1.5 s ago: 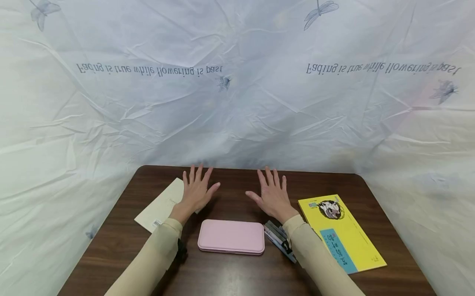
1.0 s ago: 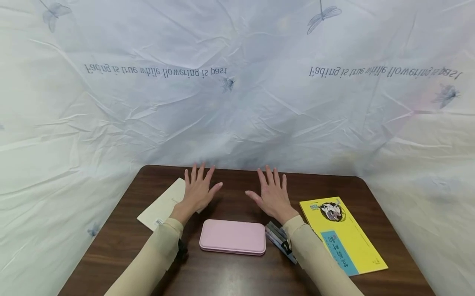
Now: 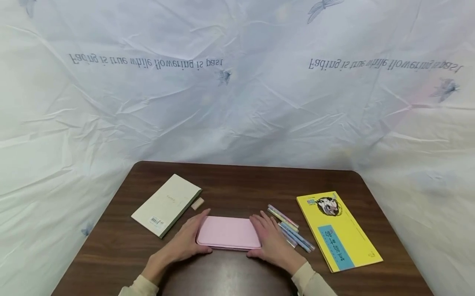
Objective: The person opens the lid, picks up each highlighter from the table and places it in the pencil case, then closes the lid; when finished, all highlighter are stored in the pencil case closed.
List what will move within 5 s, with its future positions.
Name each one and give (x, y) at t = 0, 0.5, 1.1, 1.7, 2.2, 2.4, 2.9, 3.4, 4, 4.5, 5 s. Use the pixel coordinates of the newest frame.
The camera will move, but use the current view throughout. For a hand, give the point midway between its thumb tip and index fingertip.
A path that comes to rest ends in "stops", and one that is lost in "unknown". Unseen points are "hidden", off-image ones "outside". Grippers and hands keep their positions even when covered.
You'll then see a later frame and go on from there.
pink pencil case: (229, 233) (229, 233) (229, 232) (232, 222) stops
right hand: (248, 238) (248, 238) (249, 232) (254, 197) (254, 195) (254, 200) (258, 209) (286, 243) (295, 259) (295, 256) (297, 253)

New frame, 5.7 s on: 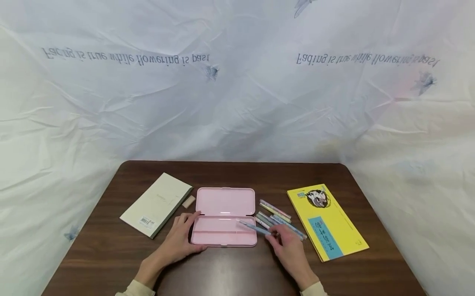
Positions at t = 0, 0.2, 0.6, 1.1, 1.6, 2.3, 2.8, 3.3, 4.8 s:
blue highlighter: (255, 229) (244, 227) (228, 233) (218, 240) (215, 240) stops
orange highlighter: hidden hidden (269, 231) (269, 231) (269, 231) (269, 231) (269, 230) (270, 232) (224, 236)
right hand: (270, 237) (259, 236) (244, 240) (234, 243) (230, 243) (251, 238) (279, 242) (282, 246) (238, 241)

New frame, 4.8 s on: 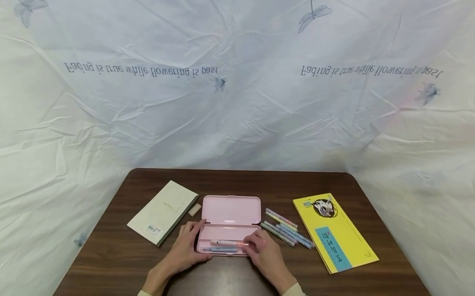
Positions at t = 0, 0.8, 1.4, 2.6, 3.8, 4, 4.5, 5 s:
orange highlighter: (230, 243) (220, 244) stops
right hand: (244, 249) (234, 250) (253, 243) (289, 246) (288, 248) (288, 247) (288, 245) (282, 243)

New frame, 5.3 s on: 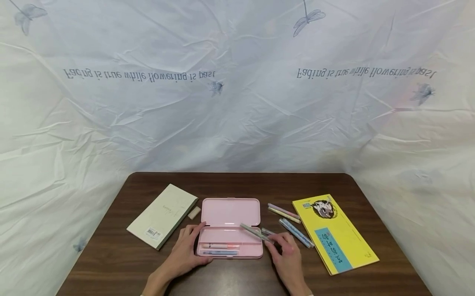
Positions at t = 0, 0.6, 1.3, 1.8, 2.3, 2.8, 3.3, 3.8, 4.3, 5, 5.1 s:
green highlighter: (257, 233) (233, 241) (223, 249) (221, 249) stops
right hand: (268, 245) (247, 249) (239, 254) (235, 254) (233, 253) (235, 252) (273, 238) (294, 241) (292, 243) (290, 246) (290, 246)

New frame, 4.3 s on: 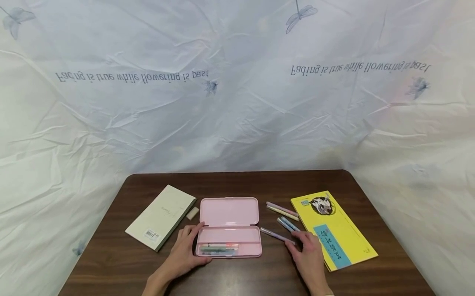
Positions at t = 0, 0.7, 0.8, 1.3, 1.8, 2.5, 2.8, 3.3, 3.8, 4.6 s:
purple highlighter: (277, 236) (278, 233) (278, 233) (274, 231) (252, 231) (221, 238) stops
right hand: (291, 241) (289, 244) (289, 244) (285, 239) (261, 237) (233, 240) (226, 242) (225, 239) (247, 231) (298, 239)

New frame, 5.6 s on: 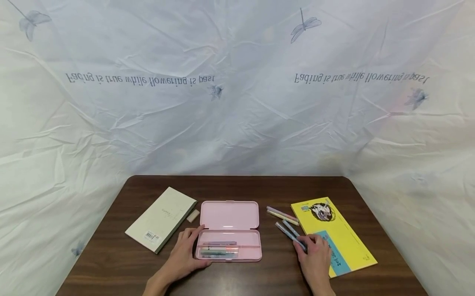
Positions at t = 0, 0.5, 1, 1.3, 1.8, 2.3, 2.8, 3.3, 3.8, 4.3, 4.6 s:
blue highlighter: (290, 235) (276, 233) (246, 234) (232, 236) (227, 240) (226, 240) (227, 234) stops
right hand: (298, 245) (282, 240) (251, 239) (240, 242) (234, 244) (234, 242) (239, 238) (275, 231) (297, 238) stops

